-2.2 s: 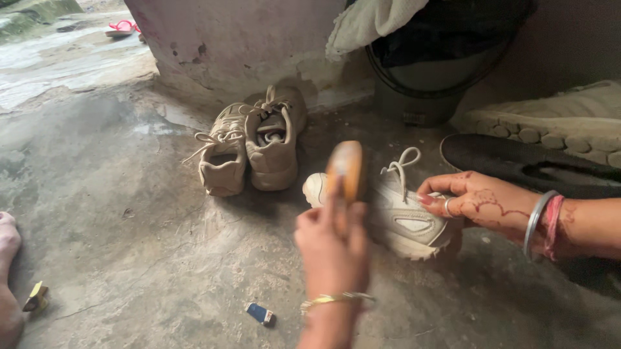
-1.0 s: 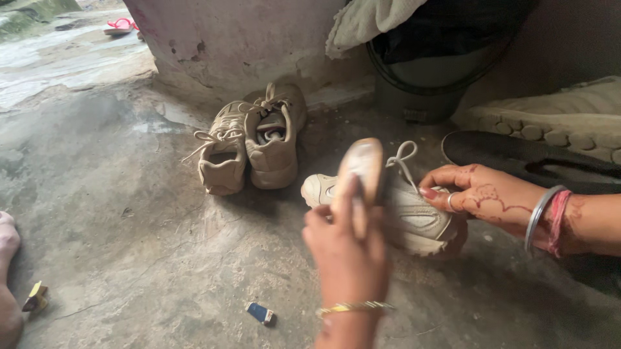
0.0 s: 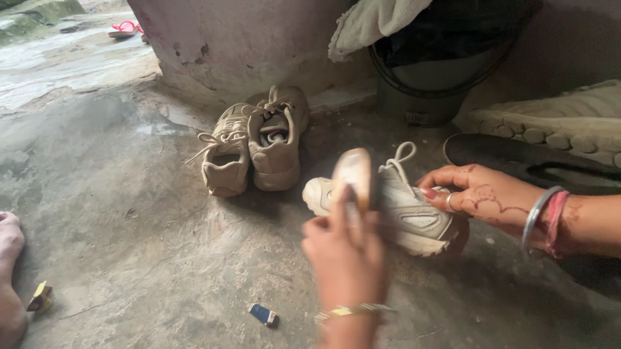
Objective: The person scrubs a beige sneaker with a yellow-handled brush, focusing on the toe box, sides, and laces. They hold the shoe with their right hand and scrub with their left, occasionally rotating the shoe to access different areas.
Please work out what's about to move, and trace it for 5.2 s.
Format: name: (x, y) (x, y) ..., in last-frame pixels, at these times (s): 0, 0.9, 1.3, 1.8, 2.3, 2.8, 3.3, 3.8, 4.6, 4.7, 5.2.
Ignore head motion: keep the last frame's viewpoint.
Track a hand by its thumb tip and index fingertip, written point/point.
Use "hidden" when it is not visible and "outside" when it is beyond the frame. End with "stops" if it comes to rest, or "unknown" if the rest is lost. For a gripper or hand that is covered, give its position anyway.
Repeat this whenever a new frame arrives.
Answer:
yellow-handled shoe brush: (352, 189) (350, 187) (389, 192) (351, 190) (321, 197) (314, 204) (329, 209) (335, 211) (379, 176) (333, 180) (397, 177)
beige and white sneaker: (393, 211) (392, 213) (364, 203) (391, 214) (387, 214) (389, 222) (394, 238) (393, 231) (406, 196) (378, 197) (364, 193)
left hand: (371, 221)/(347, 187) (364, 219)/(344, 186) (406, 225)/(376, 182) (373, 222)/(345, 185) (336, 221)/(310, 188) (327, 225)/(302, 198) (339, 228)/(314, 203) (346, 228)/(319, 206) (399, 214)/(370, 173) (356, 208)/(331, 176) (417, 214)/(382, 171)
right hand: (430, 200)/(419, 195) (429, 204)/(422, 199) (435, 205)/(419, 195) (427, 202)/(417, 198) (424, 201)/(419, 201) (429, 214)/(420, 211) (437, 223)/(446, 183) (425, 211)/(441, 191) (426, 239)/(409, 144) (425, 237)/(410, 139) (430, 235)/(416, 150)

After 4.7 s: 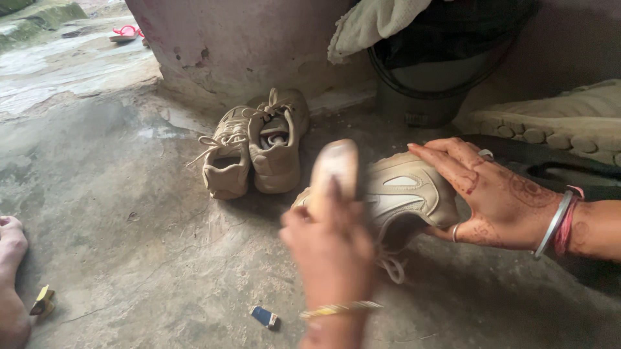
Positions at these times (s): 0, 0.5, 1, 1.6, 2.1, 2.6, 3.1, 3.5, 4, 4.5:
yellow-handled shoe brush: (333, 182) (397, 179) (298, 196) (288, 207) (326, 186) (395, 187) (312, 195) (323, 195) (370, 198) (312, 212)
beige and white sneaker: (378, 199) (364, 194) (376, 198) (377, 200) (377, 198) (362, 195) (378, 200) (383, 199) (396, 203) (390, 232)
left hand: (356, 210)/(331, 178) (418, 216)/(382, 173) (319, 217)/(292, 190) (304, 223)/(276, 195) (343, 220)/(317, 178) (407, 230)/(385, 172) (332, 229)/(306, 192) (337, 231)/(313, 188) (381, 239)/(364, 185) (322, 233)/(294, 209)
right hand: (425, 239)/(410, 141) (430, 237)/(415, 152) (429, 234)/(415, 142) (433, 233)/(416, 142) (434, 231)/(420, 142) (436, 236)/(424, 157) (435, 233)/(413, 149) (442, 230)/(402, 160) (448, 233)/(414, 173) (435, 209)/(422, 175)

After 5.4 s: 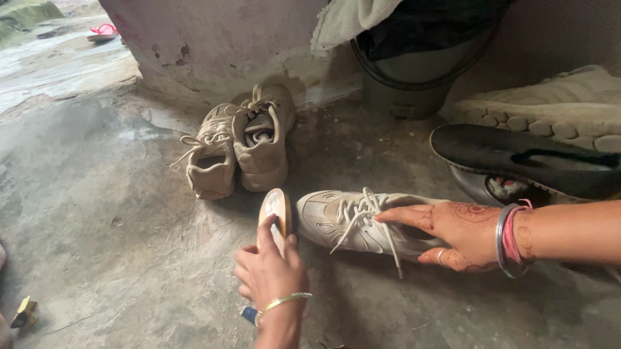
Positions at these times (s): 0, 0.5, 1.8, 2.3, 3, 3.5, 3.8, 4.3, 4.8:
yellow-handled shoe brush: (276, 221) (308, 210) (354, 214) (320, 208) (361, 214) (305, 210) (281, 205) (270, 206) (301, 207)
beige and white sneaker: (374, 225) (376, 225) (384, 223) (380, 223) (385, 221) (367, 214) (355, 214) stops
left hand: (293, 239)/(272, 217) (323, 238)/(296, 202) (365, 254)/(342, 208) (342, 241)/(311, 204) (384, 250)/(350, 206) (324, 234)/(290, 205) (303, 227)/(267, 204) (292, 237)/(248, 203) (321, 243)/(277, 206)
right hand: (427, 261)/(380, 213) (426, 273)/(374, 216) (437, 272)/(386, 219) (439, 274)/(382, 218) (443, 273)/(389, 219) (412, 270)/(374, 231) (420, 270)/(366, 223) (431, 273)/(371, 224) (434, 274)/(377, 226)

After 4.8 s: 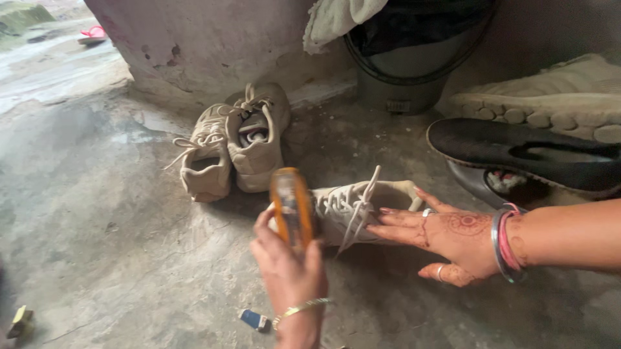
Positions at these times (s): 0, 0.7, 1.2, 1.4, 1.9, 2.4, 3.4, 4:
yellow-handled shoe brush: (292, 209) (248, 215) (283, 210) (248, 218) (262, 213) (318, 214) (305, 194) (316, 200)
beige and white sneaker: (346, 214) (344, 216) (344, 215) (343, 217) (343, 218) (349, 215) (373, 231) (372, 230)
left hand: (313, 245)/(267, 209) (275, 238)/(229, 226) (311, 241)/(267, 224) (278, 238)/(231, 232) (288, 238)/(242, 225) (343, 251)/(296, 225) (325, 220)/(282, 196) (343, 230)/(295, 209)
right hand: (428, 274)/(370, 226) (426, 272)/(367, 228) (429, 270)/(372, 229) (425, 272)/(369, 230) (426, 275)/(370, 230) (414, 272)/(370, 234) (406, 226)/(399, 208) (407, 226)/(399, 205)

